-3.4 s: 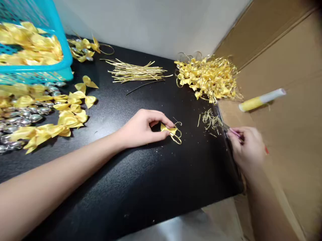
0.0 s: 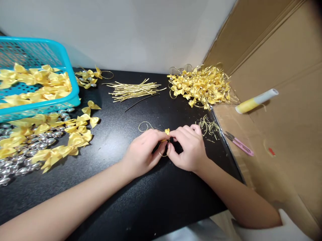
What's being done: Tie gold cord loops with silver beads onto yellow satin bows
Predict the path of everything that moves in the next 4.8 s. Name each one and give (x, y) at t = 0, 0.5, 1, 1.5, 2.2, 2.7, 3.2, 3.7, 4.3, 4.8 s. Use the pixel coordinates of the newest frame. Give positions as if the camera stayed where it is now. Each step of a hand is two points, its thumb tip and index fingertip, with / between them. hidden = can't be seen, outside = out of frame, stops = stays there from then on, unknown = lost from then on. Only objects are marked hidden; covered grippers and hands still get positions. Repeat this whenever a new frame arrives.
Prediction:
left hand: (164, 143)/(170, 143) (164, 143)/(168, 143) (166, 141)/(165, 138) (165, 143)/(166, 142) (169, 142)/(165, 144) (167, 140)/(166, 140) (163, 134)/(164, 140) (163, 135)/(160, 147) (154, 134)/(152, 149) (158, 137)/(156, 139)
right hand: (170, 142)/(169, 140) (173, 136)/(174, 144) (175, 137)/(175, 145) (174, 138)/(175, 145) (171, 144)/(173, 144) (175, 136)/(175, 146) (171, 134)/(175, 147) (173, 131)/(175, 144) (173, 130)/(175, 143) (171, 132)/(173, 146)

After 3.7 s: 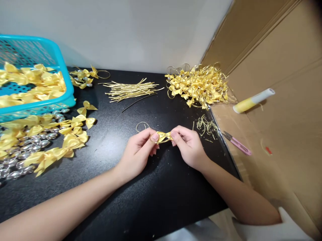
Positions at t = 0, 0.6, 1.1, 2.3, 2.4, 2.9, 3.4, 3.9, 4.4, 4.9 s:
yellow satin bow with gold loop: (164, 137) (166, 135) (165, 139) (168, 143) (168, 143) (167, 139) (163, 140) (164, 145) stops
pink thread snips: (238, 143) (238, 143) (238, 143) (238, 143) (238, 143) (236, 142) (233, 138) (179, 147) stops
left hand: (160, 135)/(158, 147) (152, 134)/(149, 150) (155, 138)/(153, 140) (165, 144)/(162, 145) (165, 145)/(163, 148) (163, 142)/(158, 147) (165, 152)/(160, 147) (167, 153)/(168, 141) (169, 152)/(169, 141) (168, 152)/(170, 140)
right hand: (171, 132)/(173, 144) (171, 131)/(173, 144) (169, 133)/(171, 146) (172, 131)/(171, 136) (172, 130)/(171, 127) (231, 141)/(234, 140) (230, 138)/(231, 136) (178, 149)/(178, 146) stops

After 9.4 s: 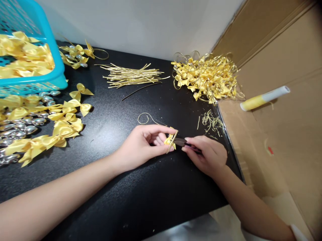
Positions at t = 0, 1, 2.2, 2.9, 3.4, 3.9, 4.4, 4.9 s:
yellow satin bow with gold loop: (171, 141) (171, 141) (173, 135) (171, 139) (177, 124) hidden hidden hidden
pink thread snips: (187, 144) (187, 145) (236, 134) (241, 140) stops
left hand: (175, 150)/(178, 136) (175, 150)/(177, 136) (169, 141)/(170, 133) (167, 135)/(164, 133) (165, 128)/(164, 126) (166, 150)/(165, 153) (144, 122)/(144, 115) (141, 124)/(140, 122)
right hand: (184, 147)/(185, 142) (185, 146)/(184, 143) (232, 134)/(233, 134) (185, 139)/(183, 129) (183, 103)/(186, 108) (200, 65)/(200, 67) (191, 70)/(189, 67) (153, 123)/(154, 123)

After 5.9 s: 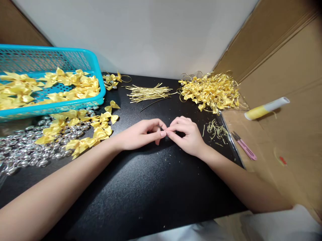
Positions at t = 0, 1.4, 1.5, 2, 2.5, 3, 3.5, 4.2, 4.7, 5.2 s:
left hand: (167, 134)/(165, 136) (168, 132)/(168, 137) (172, 135)/(172, 139) (172, 136)/(170, 141) (169, 132)/(172, 132) (167, 132)/(167, 138) (166, 128)/(169, 128) (169, 140)/(169, 145) (166, 135)/(165, 141) (163, 135)/(161, 145)
right hand: (166, 131)/(165, 136) (58, 179)/(27, 156) (8, 192)/outside (66, 163)/(41, 158) (136, 115)/(127, 110) (167, 131)/(167, 134) (171, 135)/(170, 139) (172, 130)/(171, 134) (168, 136)/(169, 139) (168, 136)/(171, 138)

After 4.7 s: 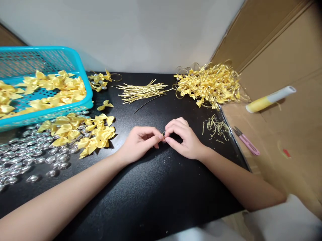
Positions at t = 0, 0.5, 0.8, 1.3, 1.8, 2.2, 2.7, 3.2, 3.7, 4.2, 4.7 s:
thin gold cord piece: (164, 137) (163, 140) (163, 140) (162, 143) (163, 141) (163, 138) (166, 137) (167, 135) (167, 133) (167, 128) (170, 131)
left hand: (163, 138)/(163, 144) (160, 138)/(158, 149) (161, 140)/(158, 151) (161, 146)/(157, 157) (165, 144)/(163, 153) (164, 141)/(162, 150) (167, 139)/(165, 145) (167, 138)/(166, 142) (167, 136)/(166, 142) (165, 130)/(165, 135) (167, 135)/(165, 141)
right hand: (165, 137)/(167, 141) (165, 138)/(168, 140) (164, 137)/(168, 140) (162, 140)/(166, 143) (163, 137)/(164, 141) (164, 139)/(163, 139) (168, 134)/(167, 138) (166, 143)/(166, 128) (168, 131)/(173, 128) (172, 128)/(178, 124) (165, 138)/(172, 125)

